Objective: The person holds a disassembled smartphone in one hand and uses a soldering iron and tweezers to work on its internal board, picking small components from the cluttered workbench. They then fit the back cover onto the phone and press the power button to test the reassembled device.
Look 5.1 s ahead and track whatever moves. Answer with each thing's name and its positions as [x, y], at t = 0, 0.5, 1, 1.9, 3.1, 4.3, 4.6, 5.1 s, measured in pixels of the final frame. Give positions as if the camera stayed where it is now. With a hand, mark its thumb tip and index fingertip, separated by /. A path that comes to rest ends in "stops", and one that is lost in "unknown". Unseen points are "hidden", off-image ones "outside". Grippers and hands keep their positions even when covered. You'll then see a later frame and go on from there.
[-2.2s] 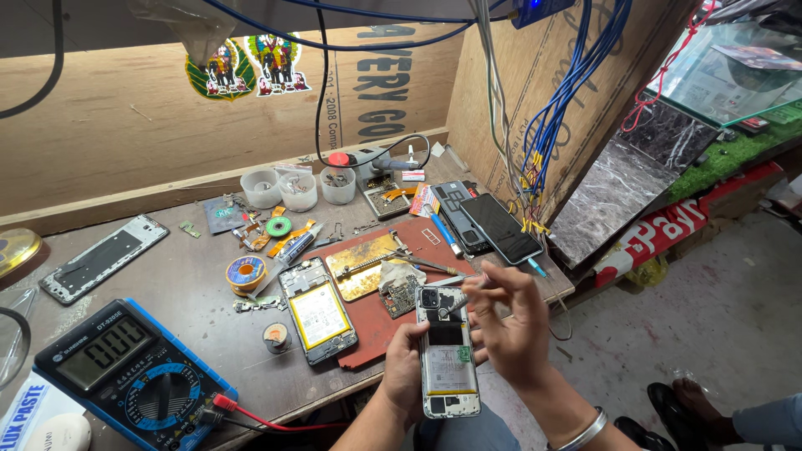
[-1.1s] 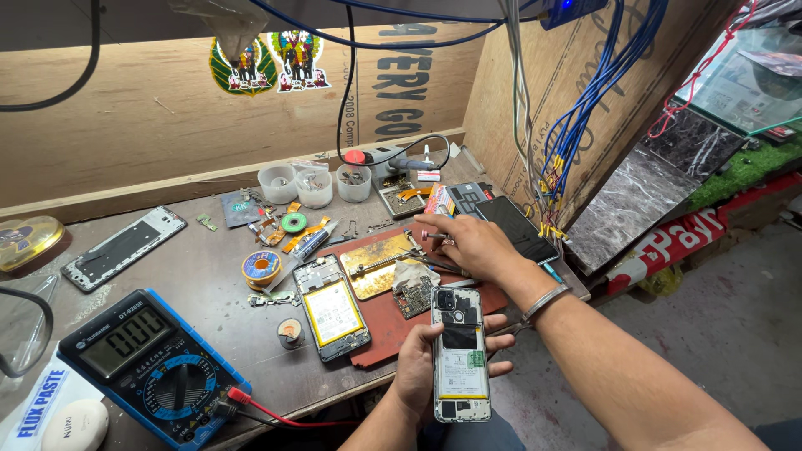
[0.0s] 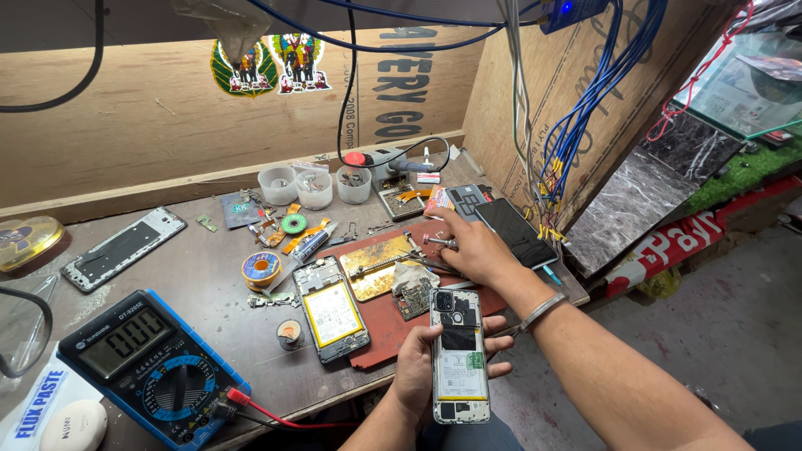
silver precision screwdriver with pink cap: [442, 242] [442, 239] [445, 225] [449, 228] [522, 274] [469, 306] [461, 305] [494, 267]
right hand: [444, 253]/[432, 212] [439, 248]/[437, 222] [440, 240]/[436, 216] [442, 245]/[439, 221] [503, 287]/[526, 260] [456, 318]/[480, 291] [455, 313]/[472, 290] [496, 281]/[510, 227]

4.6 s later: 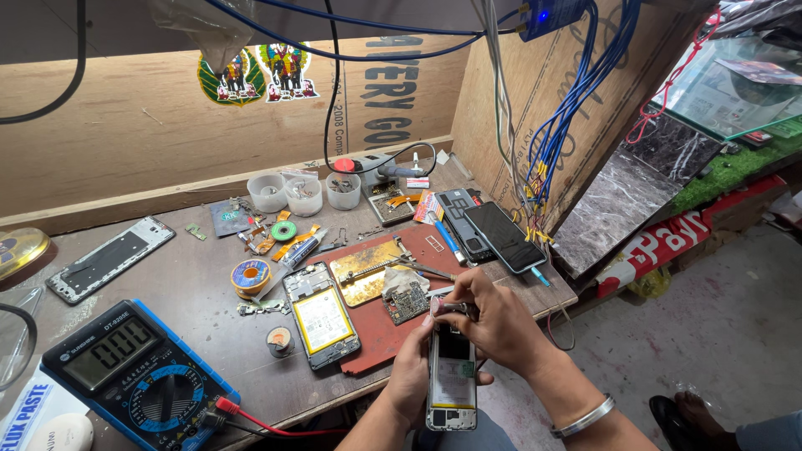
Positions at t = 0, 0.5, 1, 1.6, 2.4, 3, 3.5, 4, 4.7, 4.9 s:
silver precision screwdriver with pink cap: [451, 308] [483, 269] [473, 285] [470, 283] [460, 295] [458, 294] [453, 282] [468, 250] [419, 237] [417, 240]
right hand: [445, 316]/[462, 292] [484, 283]/[497, 229] [470, 289]/[497, 252] [465, 288]/[490, 252] [446, 293]/[464, 283] [452, 284]/[473, 272] [444, 302]/[460, 256] [457, 263]/[487, 203] [430, 249]/[399, 213] [421, 250]/[404, 221]

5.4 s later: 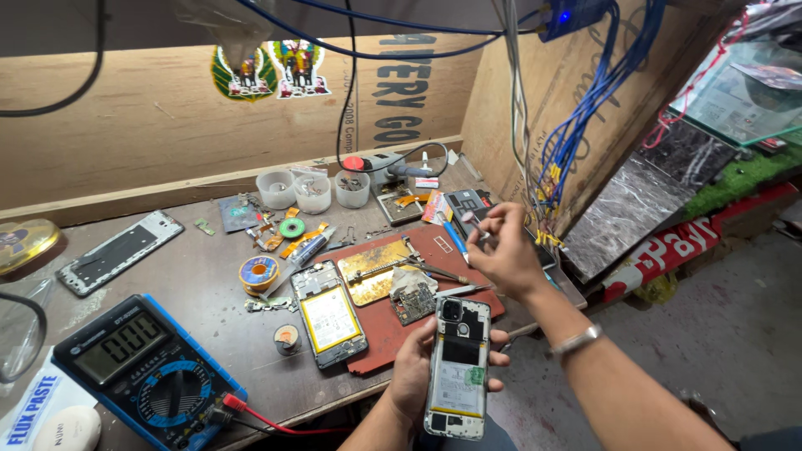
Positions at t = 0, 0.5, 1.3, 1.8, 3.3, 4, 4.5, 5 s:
silver precision screwdriver with pink cap: [484, 238] [538, 322] [508, 337] [498, 328] [506, 315] [498, 314] [503, 314] [507, 317]
right hand: [468, 245]/[491, 218] [515, 339]/[543, 312] [491, 342]/[511, 326] [482, 331]/[497, 319] [491, 330]/[519, 294] [503, 322]/[517, 291] [497, 316]/[518, 294] [506, 309]/[528, 291]

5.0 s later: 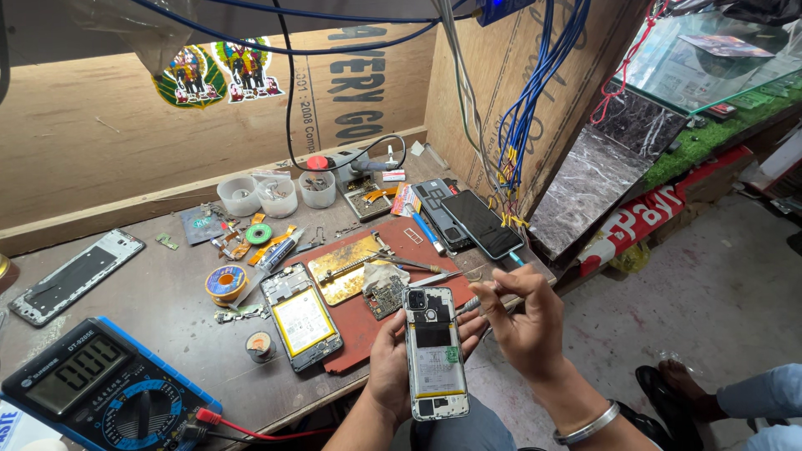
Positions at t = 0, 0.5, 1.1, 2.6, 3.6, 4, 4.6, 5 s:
silver precision screwdriver with pink cap: [477, 299] [476, 301] [478, 301] [410, 216] [444, 283] [445, 287] [467, 243] [453, 253]
right hand: [476, 292]/[495, 273] [480, 292]/[490, 279] [481, 296]/[491, 279] [410, 230]/[413, 203] [427, 292]/[444, 270] [430, 288]/[447, 273] [469, 247]/[480, 207] [453, 256]/[475, 226]

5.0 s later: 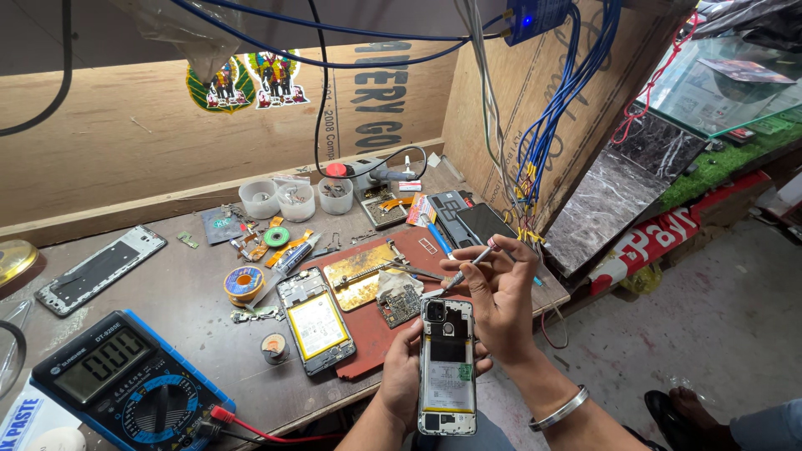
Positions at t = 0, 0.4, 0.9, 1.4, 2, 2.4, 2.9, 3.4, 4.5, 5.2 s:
silver precision screwdriver with pink cap: [469, 266] [466, 265] [465, 267] [472, 266] [471, 264] [441, 283] [462, 278] [456, 273] [475, 259] hidden
right hand: [468, 268]/[491, 240] [463, 269]/[487, 238] [460, 270]/[489, 241] [461, 264]/[495, 240] [458, 263]/[492, 239] [443, 286]/[452, 268] [451, 271]/[474, 258] [455, 262]/[474, 250] [471, 268]/[478, 260] [433, 248]/[436, 241]

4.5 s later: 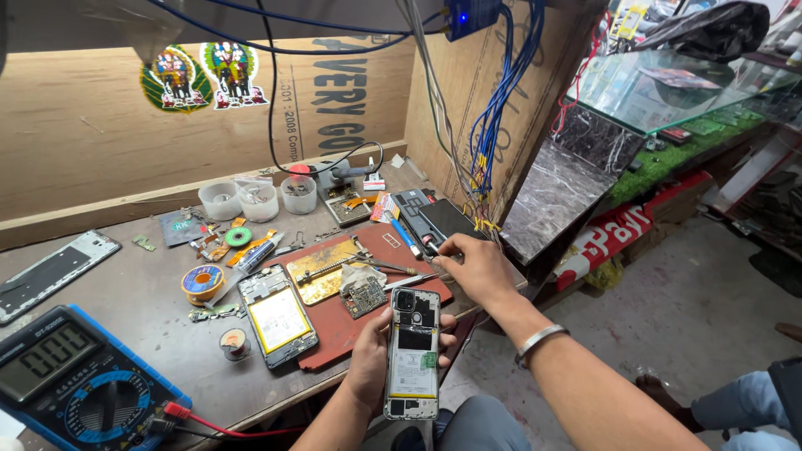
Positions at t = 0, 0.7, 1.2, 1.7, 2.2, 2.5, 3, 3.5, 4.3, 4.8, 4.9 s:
opened smartphone with white inner frame: [414, 353] [412, 350] [427, 349] [449, 365] [473, 393] [471, 390] [476, 409] [474, 415] [479, 396] [501, 366] [497, 358]
small white SIM card tray: [391, 241] [391, 241] [389, 239] [459, 271] [545, 371] [550, 392] [503, 394] [496, 402] hidden hidden hidden
left hand: [390, 310]/[438, 311] [387, 310]/[433, 306] [410, 325]/[426, 284] [446, 372]/[451, 326] [466, 404]/[473, 380] [461, 402]/[486, 382] [455, 420]/[485, 404] [454, 423]/[484, 407] [475, 413]/[483, 389] [504, 403]/[483, 331] [514, 419]/[479, 326]
right hand: [434, 261]/[442, 253] [397, 243]/[400, 237] [393, 243]/[395, 225] [467, 273]/[459, 254] [548, 368]/[542, 355] [546, 398]/[547, 374] [509, 395]/[506, 383] [503, 406]/[496, 393] [499, 410]/[496, 373] [521, 355]/[536, 329] [511, 342]/[528, 314]

